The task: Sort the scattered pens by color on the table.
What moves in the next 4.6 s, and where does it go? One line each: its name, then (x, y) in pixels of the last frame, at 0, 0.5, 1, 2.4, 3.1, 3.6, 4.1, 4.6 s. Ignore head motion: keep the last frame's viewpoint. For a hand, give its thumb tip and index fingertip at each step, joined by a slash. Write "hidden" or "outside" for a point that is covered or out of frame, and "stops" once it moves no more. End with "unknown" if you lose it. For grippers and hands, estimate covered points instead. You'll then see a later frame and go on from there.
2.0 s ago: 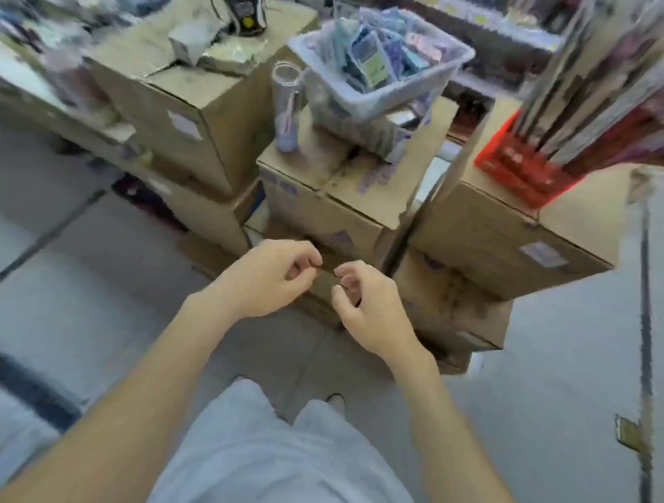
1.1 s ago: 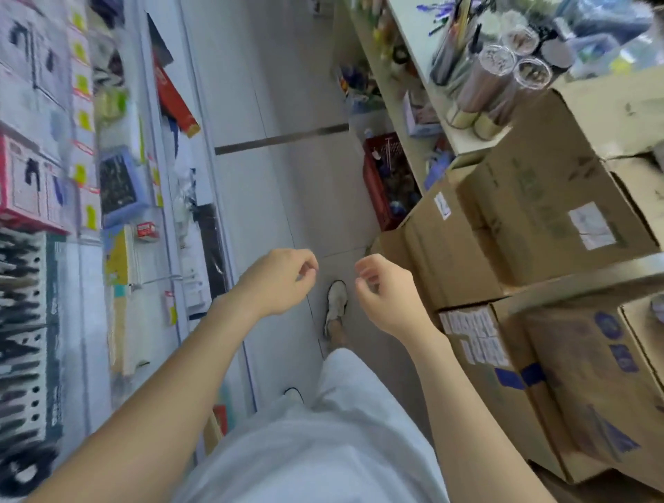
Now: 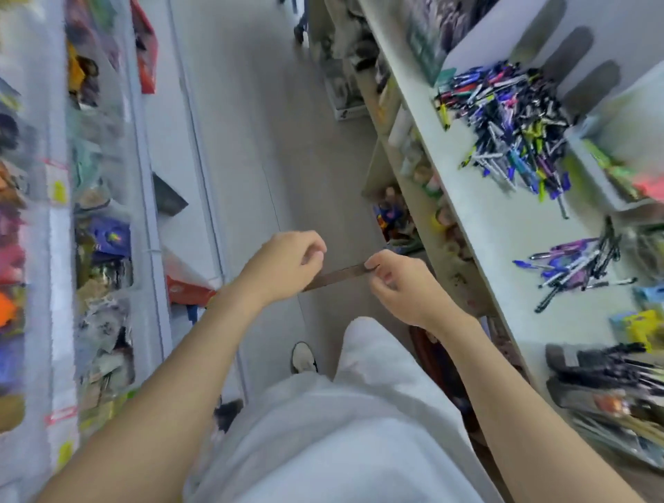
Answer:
small bunch of purple, blue and black pens: (576, 267) (576, 267) (576, 267) (576, 267) (562, 245) (557, 234) stops
left hand: (317, 254)/(323, 254) (403, 106)/(406, 112) (434, 88)/(434, 92) (475, 162)/(468, 144) (518, 176)/(520, 165) (550, 204)/(568, 208) (542, 213)/(573, 221) (527, 205)/(566, 224)
right hand: (373, 277)/(367, 265) (420, 123)/(413, 122) (457, 114)/(456, 117) (501, 188)/(503, 187) (523, 243)/(558, 258) (603, 263)/(626, 269) (592, 255)/(612, 244) (557, 263)/(583, 266)

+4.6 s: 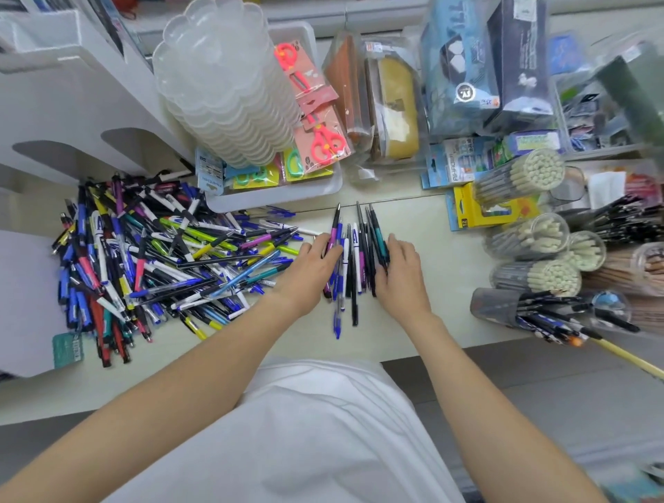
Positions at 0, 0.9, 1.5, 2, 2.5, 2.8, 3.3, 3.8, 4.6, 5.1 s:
small bunch of purple, blue and black pens: (354, 259) (348, 263) (346, 263) (347, 257) (353, 251) (353, 251) (348, 247) (362, 244) stops
left hand: (303, 281)/(338, 242) (306, 249)/(340, 205) (316, 276)/(324, 258) (319, 293)/(326, 249) (332, 289)/(336, 243) (327, 291)/(335, 246) (333, 293)/(337, 247) (280, 270)/(285, 250) (227, 288)/(214, 240) (251, 324)/(223, 264)
right hand: (383, 269)/(391, 238) (360, 282)/(384, 241) (337, 340)/(373, 254) (342, 301)/(368, 261) (353, 309)/(374, 258) (355, 314)/(371, 244) (359, 286)/(368, 237) (320, 259)/(316, 234) (243, 246)/(264, 220) (244, 274)/(267, 218)

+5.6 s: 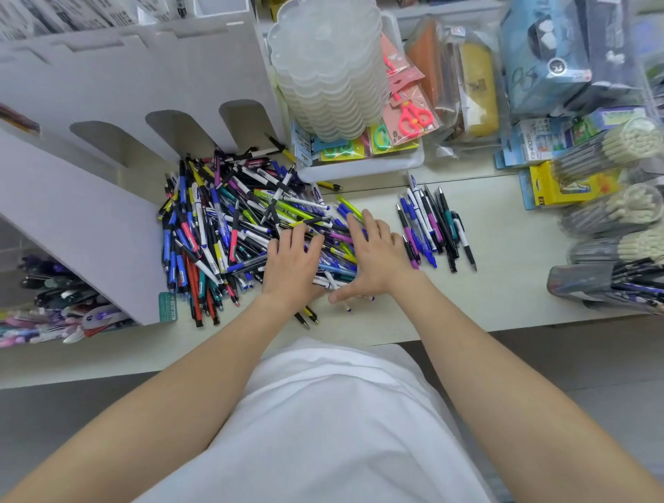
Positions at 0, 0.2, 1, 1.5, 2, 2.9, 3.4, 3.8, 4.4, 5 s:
small bunch of purple, blue and black pens: (432, 224) (432, 224) (432, 224) (418, 223) (409, 229) (415, 230) (414, 224) (461, 207) stops
left hand: (331, 291)/(315, 234) (334, 285)/(317, 239) (321, 256)/(313, 245) (382, 267)/(373, 261) (392, 250)/(367, 235) (359, 229)/(366, 193) (344, 228)/(353, 215) (346, 230)/(356, 218) (395, 187)/(394, 190) (394, 219)/(378, 230)
right hand: (329, 298)/(352, 215) (337, 290)/(356, 221) (372, 270)/(393, 247) (411, 245)/(431, 220) (423, 250)/(443, 222) (415, 216)/(414, 200) (394, 203)/(388, 194) (413, 174)/(410, 170) (402, 230)/(416, 200) (403, 258)/(408, 241)

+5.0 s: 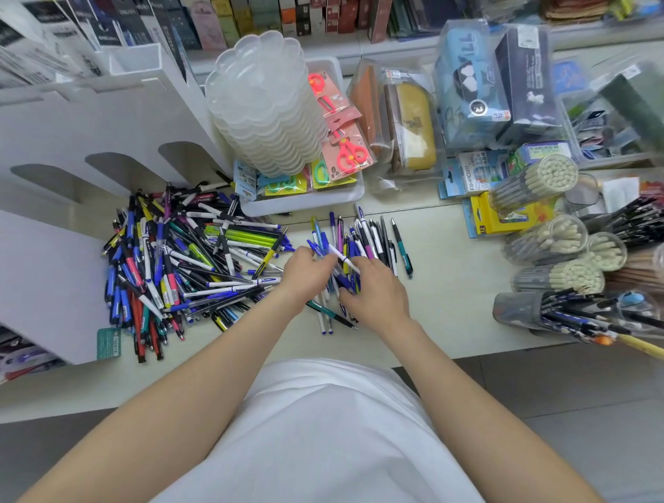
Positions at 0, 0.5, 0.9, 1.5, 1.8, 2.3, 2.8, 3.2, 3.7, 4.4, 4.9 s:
small bunch of purple, blue and black pens: (363, 249) (360, 260) (356, 261) (357, 261) (349, 263) (347, 272) (346, 271) (341, 270) (344, 271) (352, 271) (341, 268)
left hand: (334, 251)/(322, 261) (315, 298)/(309, 306) (317, 294)/(320, 301) (309, 270)/(312, 287) (299, 272)/(306, 251) (329, 309)/(298, 274) (306, 275)/(300, 256) (340, 342)/(312, 253) (323, 309)/(306, 251) (343, 293)/(325, 245) (310, 265)/(307, 244)
right hand: (344, 290)/(351, 272) (349, 293)/(348, 279) (349, 309)/(355, 308) (371, 272)/(399, 242) (355, 293)/(385, 250) (362, 347)/(358, 256) (347, 327)/(365, 246) (329, 278)/(332, 230) (338, 253)/(334, 241) (383, 247)/(387, 226) (379, 267)/(371, 244)

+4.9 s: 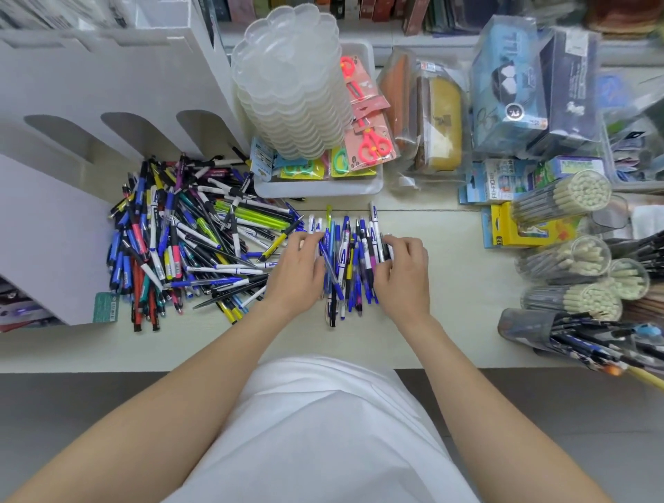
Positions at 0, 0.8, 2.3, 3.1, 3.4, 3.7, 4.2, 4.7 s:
small bunch of purple, blue and black pens: (351, 262) (370, 260) stops
large pile of multicolored pens: (197, 236) (192, 235) (174, 233) (185, 245) (186, 246) (187, 245) (192, 242) (197, 239)
left hand: (320, 254)/(319, 234) (233, 204)/(245, 157) (229, 289)/(224, 260) (186, 303)/(181, 275) (199, 313)/(192, 327) (209, 315)/(214, 307) (227, 295)/(236, 266) (237, 268)/(231, 243)
right hand: (389, 266)/(385, 241) (251, 235)/(272, 200) (293, 270)/(297, 267) (253, 302)/(258, 287) (267, 321)/(269, 322) (227, 318)/(249, 274) (280, 289)/(284, 268) (314, 275)/(333, 253)

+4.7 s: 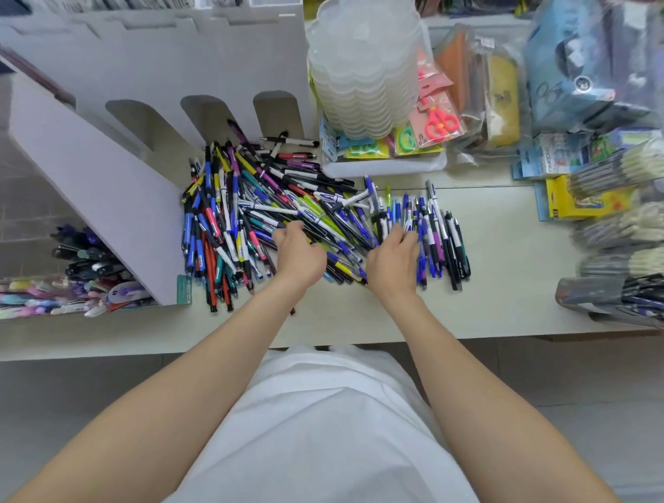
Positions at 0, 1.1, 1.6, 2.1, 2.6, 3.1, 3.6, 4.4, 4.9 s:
large pile of multicolored pens: (275, 220) (278, 223) (268, 229) (261, 233) (263, 239) (264, 241) (279, 244) (310, 255) (312, 250)
left hand: (311, 248)/(300, 224) (327, 226)/(337, 201) (250, 166)/(241, 138) (239, 202)/(249, 164) (249, 206)/(257, 161) (254, 205)/(278, 191) (291, 204)/(329, 174) (310, 215)/(308, 178) (308, 207)/(331, 176)
right hand: (380, 253)/(397, 231) (377, 223)/(373, 202) (299, 182)/(290, 157) (293, 183)/(287, 168) (270, 218)/(298, 186) (281, 234)/(301, 189) (320, 212)/(316, 191) (402, 245)/(406, 209) (391, 221)/(404, 184)

